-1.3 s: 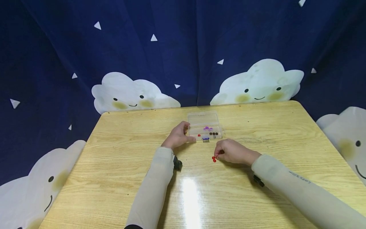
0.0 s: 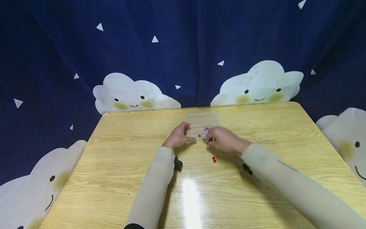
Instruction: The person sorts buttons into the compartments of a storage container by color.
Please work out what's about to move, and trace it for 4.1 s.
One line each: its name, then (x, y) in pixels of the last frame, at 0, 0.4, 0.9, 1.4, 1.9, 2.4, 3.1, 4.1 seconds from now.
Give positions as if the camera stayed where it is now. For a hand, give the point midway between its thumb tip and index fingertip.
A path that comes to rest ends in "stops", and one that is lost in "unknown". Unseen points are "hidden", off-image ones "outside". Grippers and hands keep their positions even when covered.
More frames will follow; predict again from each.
small red button: (206, 142) (202, 135) (198, 134) (197, 135) stops
right hand: (209, 144) (203, 137) (200, 134) (197, 133) (197, 133) (198, 132) (207, 138) (213, 155)

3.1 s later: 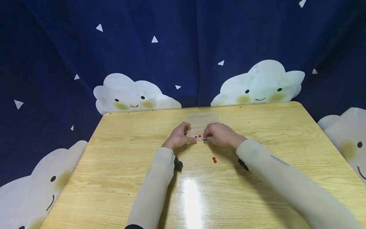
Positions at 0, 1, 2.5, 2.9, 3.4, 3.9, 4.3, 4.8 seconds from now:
small red button: (214, 158) (214, 158) (214, 158) (214, 158) (214, 158) (215, 158) (213, 153) (210, 148)
right hand: (207, 139) (213, 155) (214, 158) (216, 158) (215, 159) (215, 158) (214, 152) (212, 148)

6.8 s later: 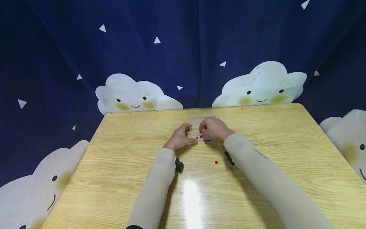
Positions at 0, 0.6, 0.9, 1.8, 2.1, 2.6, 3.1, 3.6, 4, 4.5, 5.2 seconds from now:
right hand: (203, 132) (202, 134) (202, 134) (203, 135) (203, 139) (212, 150) (217, 158) (217, 162) stops

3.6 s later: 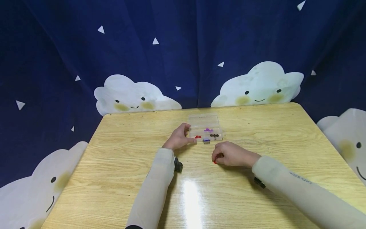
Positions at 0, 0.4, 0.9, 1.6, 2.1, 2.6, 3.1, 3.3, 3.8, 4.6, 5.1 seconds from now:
small red button: (215, 162) (215, 162) (215, 162) (215, 162) (215, 162) (215, 161) (214, 160) (212, 156) (207, 143) (199, 132) (198, 133)
right hand: (216, 161) (216, 162) (216, 162) (217, 161) (217, 162) (217, 162) (216, 160) (214, 156) (208, 145) (201, 132) (200, 133)

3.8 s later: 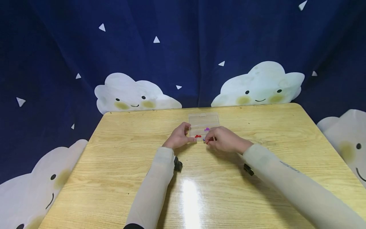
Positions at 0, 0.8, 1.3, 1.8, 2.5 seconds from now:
small red button: (206, 142) (199, 131) (198, 133) stops
right hand: (208, 144) (201, 131) (199, 132) stops

